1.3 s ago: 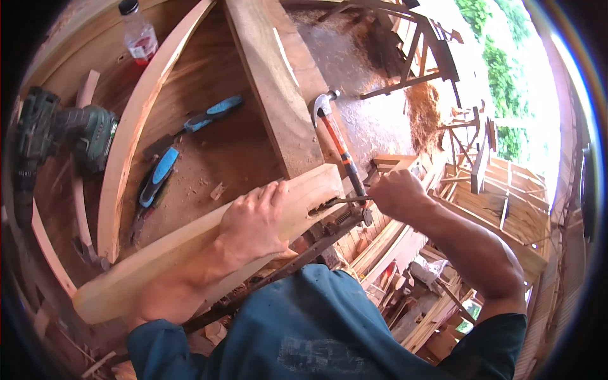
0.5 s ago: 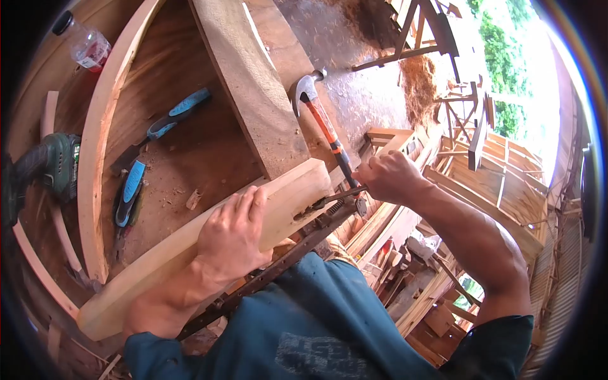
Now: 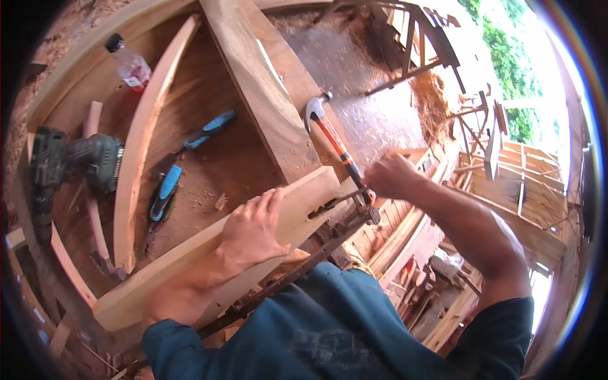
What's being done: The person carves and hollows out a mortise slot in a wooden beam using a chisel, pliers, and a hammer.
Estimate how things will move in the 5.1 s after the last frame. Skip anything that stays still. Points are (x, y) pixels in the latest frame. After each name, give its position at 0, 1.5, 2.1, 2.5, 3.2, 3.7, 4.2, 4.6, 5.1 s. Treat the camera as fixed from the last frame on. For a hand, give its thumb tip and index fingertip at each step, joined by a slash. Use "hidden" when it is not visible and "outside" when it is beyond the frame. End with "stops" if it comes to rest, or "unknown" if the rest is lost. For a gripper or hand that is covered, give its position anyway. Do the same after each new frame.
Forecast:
thin all-metal chisel: (353, 194) (396, 233) (366, 205) (258, 163) hidden hidden hidden hidden hidden
long-nose pliers: (157, 223) hidden hidden hidden (203, 193) (152, 201) (141, 212) (338, 251) (354, 230)
narrow chisel with blue and black handle: (162, 198) hidden (169, 189) (163, 189) (252, 199) (192, 202) (250, 155) (237, 149) (237, 149)
left hand: (284, 243)/(278, 188) (187, 160)/(180, 137) (174, 190)/(168, 177) (177, 214)/(168, 202) (215, 190)/(203, 212) (149, 173)/(152, 204) (123, 215)/(136, 238) (357, 282)/(332, 272) (380, 256)/(360, 249)
right hand: (369, 181)/(379, 182) (406, 242)/(408, 242) (380, 216)/(381, 210) (276, 177)/(271, 156) (336, 227)/(334, 209) (228, 205)/(220, 188) (296, 156)/(286, 143) (389, 273)/(387, 257) (375, 255)/(381, 254)

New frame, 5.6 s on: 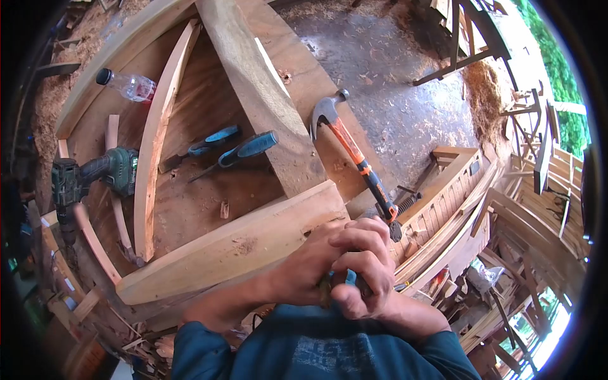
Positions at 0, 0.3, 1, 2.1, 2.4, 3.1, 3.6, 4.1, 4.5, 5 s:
long-nose pliers: (344, 271) (346, 268) (346, 261) (351, 253) (362, 236) (343, 237) (336, 249) (402, 235) (368, 237) (358, 231)
left hand: (345, 286)/(371, 264) (346, 292)/(384, 261) (355, 282)/(367, 258) (369, 271)/(376, 250) (371, 272)/(385, 229) (276, 255)/(265, 206) stops
right hand: (323, 299)/(338, 266) (308, 326)/(355, 255) (337, 275)/(364, 279) (337, 281)/(356, 270) (347, 279)/(359, 269) (358, 256)/(370, 248) (351, 269)/(366, 269) (422, 257)/(437, 257) (401, 255)/(410, 252) (393, 254)/(400, 256)

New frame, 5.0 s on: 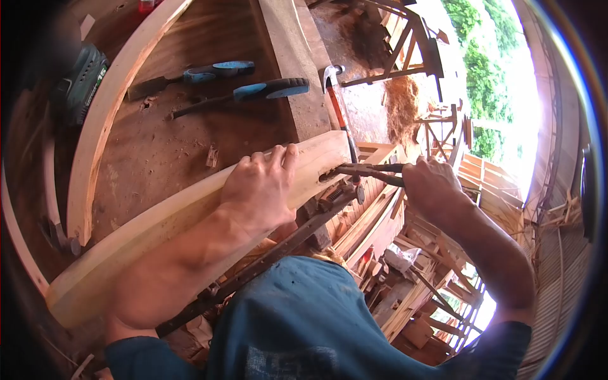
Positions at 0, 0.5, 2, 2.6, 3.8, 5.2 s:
long-nose pliers: (374, 171) (371, 175) (375, 177) (383, 176) (343, 133) (331, 132)
orange and black claw hammer: (340, 112) (340, 112) (340, 112) (340, 112) (340, 112) (353, 107)
narrow chisel with blue and black handle: (247, 93) (247, 93) (247, 93) (247, 93) (247, 93) (231, 142)
left hand: (288, 207)/(288, 146) (287, 208)/(288, 146) (288, 207)/(289, 143) (280, 220)/(288, 157) (334, 206)/(339, 185) (224, 152)/(230, 134)
right hand: (413, 182)/(414, 186) (395, 197)/(403, 197) (398, 184)/(401, 185) (392, 198)/(400, 206) (348, 152)/(348, 145) (360, 148)/(358, 139)

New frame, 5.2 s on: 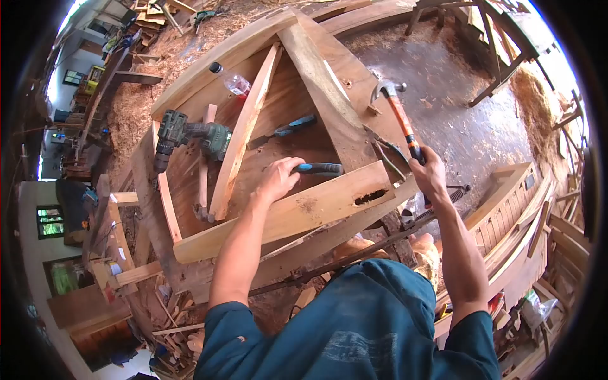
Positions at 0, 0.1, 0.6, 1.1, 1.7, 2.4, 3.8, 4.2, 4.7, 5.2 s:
thin all-metal chisel: hidden hidden hidden hidden (311, 143) (415, 188) (394, 191) (399, 191) (402, 189) (406, 188)
orange and black claw hammer: (404, 123) (419, 126) (451, 226) (447, 244) (458, 218) (489, 212) (481, 213) (520, 220) (454, 218) (468, 214)
narrow chisel with blue and black handle: (304, 168) (294, 163) (264, 155) (256, 160) stops
left hand: (299, 174)/(302, 163) (289, 169)/(290, 159) (277, 154)/(277, 143) (306, 151)/(308, 146) (300, 162)/(309, 152) (432, 191)/(420, 189) (429, 183)/(419, 195) (427, 181)/(421, 188) (430, 173)/(421, 184) (432, 180)/(424, 179)
right hand: (413, 160)/(417, 152) (424, 172)/(427, 164) (440, 246)/(439, 246) (441, 264)/(440, 268) (453, 240)/(453, 243) (474, 234)/(474, 230) (457, 237)/(461, 240) (486, 231)/(489, 233) (448, 233)/(451, 230) (457, 231)/(459, 230)

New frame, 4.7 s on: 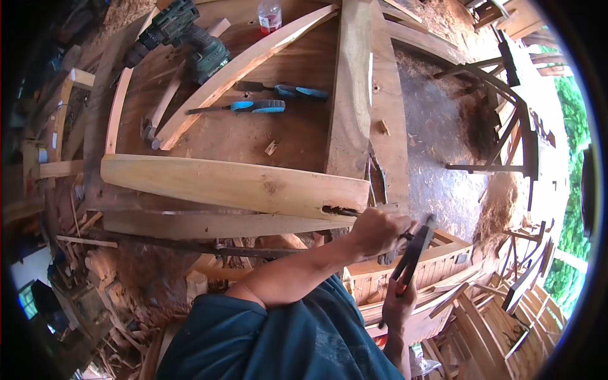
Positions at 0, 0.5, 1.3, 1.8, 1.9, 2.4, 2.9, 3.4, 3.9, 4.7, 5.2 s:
thin all-metal chisel: (378, 222) (381, 223) (383, 221) (379, 222) (379, 222) (376, 223) (370, 226) (370, 226) (366, 226) stops
orange and black claw hammer: (406, 271) (420, 274) (432, 274) (469, 294) (464, 294) (396, 275) (449, 293) (447, 306) (394, 275) (440, 294) (442, 302)
left hand: (413, 226)/(398, 229) (409, 231)/(402, 225) (408, 224)/(402, 223) (408, 223)/(401, 223) (409, 223)/(401, 223) (408, 226)/(392, 229) (402, 229)/(388, 231) (400, 227)/(387, 230) (401, 228)/(383, 233) (398, 226)/(380, 231) (395, 226)/(380, 230)
right hand: (393, 280)/(396, 278) (401, 282)/(403, 281) (411, 279)/(415, 285) (439, 283)/(437, 287) (432, 282)/(431, 285) (402, 283)/(402, 287) (421, 290)/(422, 295) (424, 294)/(421, 297) (380, 283)/(383, 289) (412, 296)/(414, 295) (403, 287)/(403, 288)

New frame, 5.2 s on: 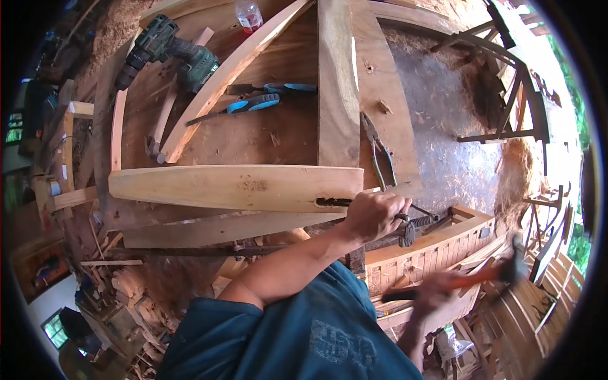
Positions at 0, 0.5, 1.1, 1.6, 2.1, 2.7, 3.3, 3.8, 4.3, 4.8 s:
thin all-metal chisel: (374, 209) (372, 210) (370, 210) (367, 213) (362, 216) (362, 215) (360, 218) (355, 210) stops
orange and black claw hammer: (465, 280) (414, 259) (414, 265) (437, 263) (400, 260) (428, 264) (403, 150) (385, 134) stops
left hand: (408, 205)/(393, 211) (404, 206)/(391, 210) (402, 210)/(390, 212) (397, 211)/(387, 214) (396, 215)/(384, 219) (396, 214)/(381, 216) (312, 184)/(298, 176) (274, 166)/(263, 170) stops
right hand: (424, 268)/(424, 270) (401, 267)/(403, 271) (401, 270)/(400, 270) (412, 265)/(413, 271) (391, 269)/(396, 276) (401, 267)/(403, 272) (404, 168)/(409, 159) (358, 224)/(366, 219) (378, 215)/(383, 219) (371, 214)/(376, 217)

